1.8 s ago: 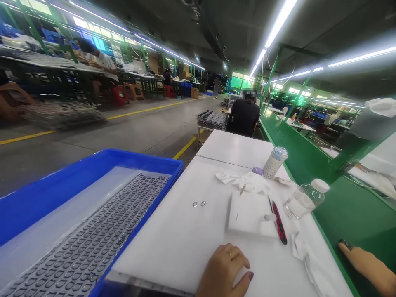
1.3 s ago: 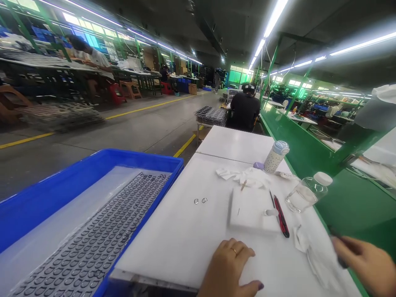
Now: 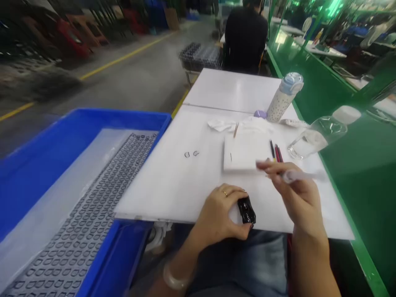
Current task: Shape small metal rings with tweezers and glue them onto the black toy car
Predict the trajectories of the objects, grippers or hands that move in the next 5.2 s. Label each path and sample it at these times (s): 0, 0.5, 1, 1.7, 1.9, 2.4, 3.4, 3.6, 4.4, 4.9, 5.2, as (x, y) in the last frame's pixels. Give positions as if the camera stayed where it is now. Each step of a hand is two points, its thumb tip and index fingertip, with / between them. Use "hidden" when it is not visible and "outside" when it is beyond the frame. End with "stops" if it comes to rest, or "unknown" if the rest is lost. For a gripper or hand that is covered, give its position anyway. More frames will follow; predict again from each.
black toy car: (246, 210) (247, 212) (246, 211) (247, 211) (246, 211) (250, 210) (251, 212) (252, 212) (252, 213) (250, 218) (246, 205)
glue syringe: (293, 176) (295, 201) (288, 201) (291, 209) (294, 220) (284, 213) hidden hidden (309, 234) (271, 151) (271, 151)
left hand: (246, 225)/(249, 199) (245, 221)/(249, 199) (246, 220)/(249, 198) (247, 221)/(248, 198) (246, 220)/(248, 199) (252, 219)/(247, 197) (256, 218)/(247, 198) (256, 218)/(247, 198) (257, 220)/(247, 199) (246, 221)/(249, 201) (243, 215)/(253, 194)
right hand: (271, 176)/(265, 176) (329, 191)/(292, 216) (303, 192)/(288, 217) (284, 215)/(286, 225) (276, 217)/(284, 233) (284, 210)/(279, 230) unknown

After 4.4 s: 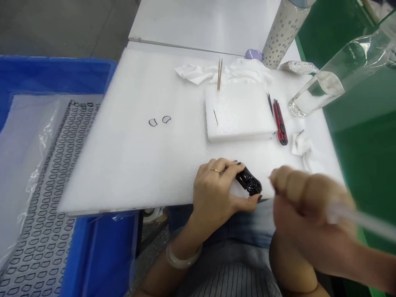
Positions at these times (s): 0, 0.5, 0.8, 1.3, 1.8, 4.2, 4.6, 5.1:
black toy car: (249, 181) (247, 186) (242, 173) (245, 175) (241, 169) stops
glue syringe: (339, 213) (281, 97) stops
small white wiping cloth: (313, 161) (313, 161) (313, 161) (322, 167) hidden (329, 166) (241, 184) (244, 184)
small metal ring: (166, 119) (166, 119) (166, 119) (166, 119) hidden (228, 183) (231, 186) (234, 185)
left hand: (256, 189)/(243, 168) (243, 191)/(245, 170) (239, 185)/(251, 162) (247, 191)/(252, 168) (169, 118)/(169, 130) (232, 179)/(233, 174) (239, 182)/(235, 178) (245, 181)/(240, 178)
right hand: (350, 183)/(326, 220) (367, 103)/(335, 106) (326, 138)/(323, 145) (348, 151)/(334, 158) unknown

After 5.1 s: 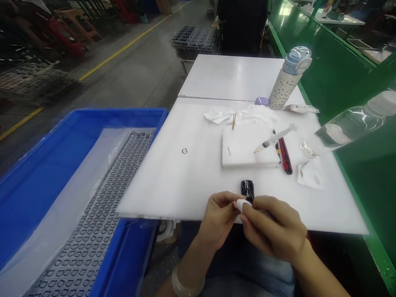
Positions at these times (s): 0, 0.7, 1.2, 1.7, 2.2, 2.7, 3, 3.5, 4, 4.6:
small white wiping cloth: (243, 205) (263, 205) (264, 207) (265, 212) (263, 199) (302, 187) stops
small metal ring: (236, 205) (253, 202) hidden hidden hidden hidden hidden hidden hidden hidden
left hand: (246, 203)/(243, 201) (251, 204)/(251, 199) (243, 199)/(247, 188) (253, 208)/(251, 187) (255, 208)/(250, 188) (248, 198)/(250, 188) (244, 197)/(251, 187) (179, 175)/(202, 163) (192, 176)/(208, 172) (226, 183)/(235, 187)
right hand: (250, 213)/(239, 210) (259, 202)/(257, 205) (256, 201)/(258, 208) (266, 211)/(260, 208) (266, 198)/(262, 197) (289, 202)/(285, 202) (268, 204)/(266, 202) unknown

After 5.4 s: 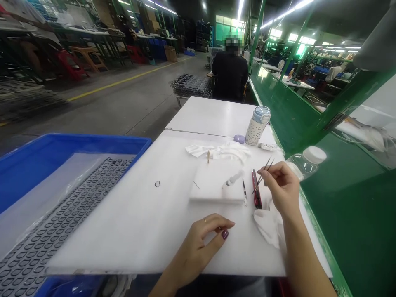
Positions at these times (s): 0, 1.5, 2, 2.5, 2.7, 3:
black tweezers: (262, 176) (210, 227) (210, 227) (210, 227) (208, 226) (205, 210)
slim metal tweezers: (244, 191) (262, 164) (263, 167) (265, 168) (261, 166) (243, 180)
left hand: (227, 230)/(235, 231) (217, 226)/(221, 243) (218, 227)/(220, 243) (219, 226)/(221, 244) (215, 223)/(221, 239) (206, 213)/(218, 232)
right hand: (262, 170)/(267, 176) (256, 171)/(262, 174) (264, 174)/(261, 176) (265, 175)/(261, 178) (261, 175)/(261, 177) (241, 182)/(243, 183)

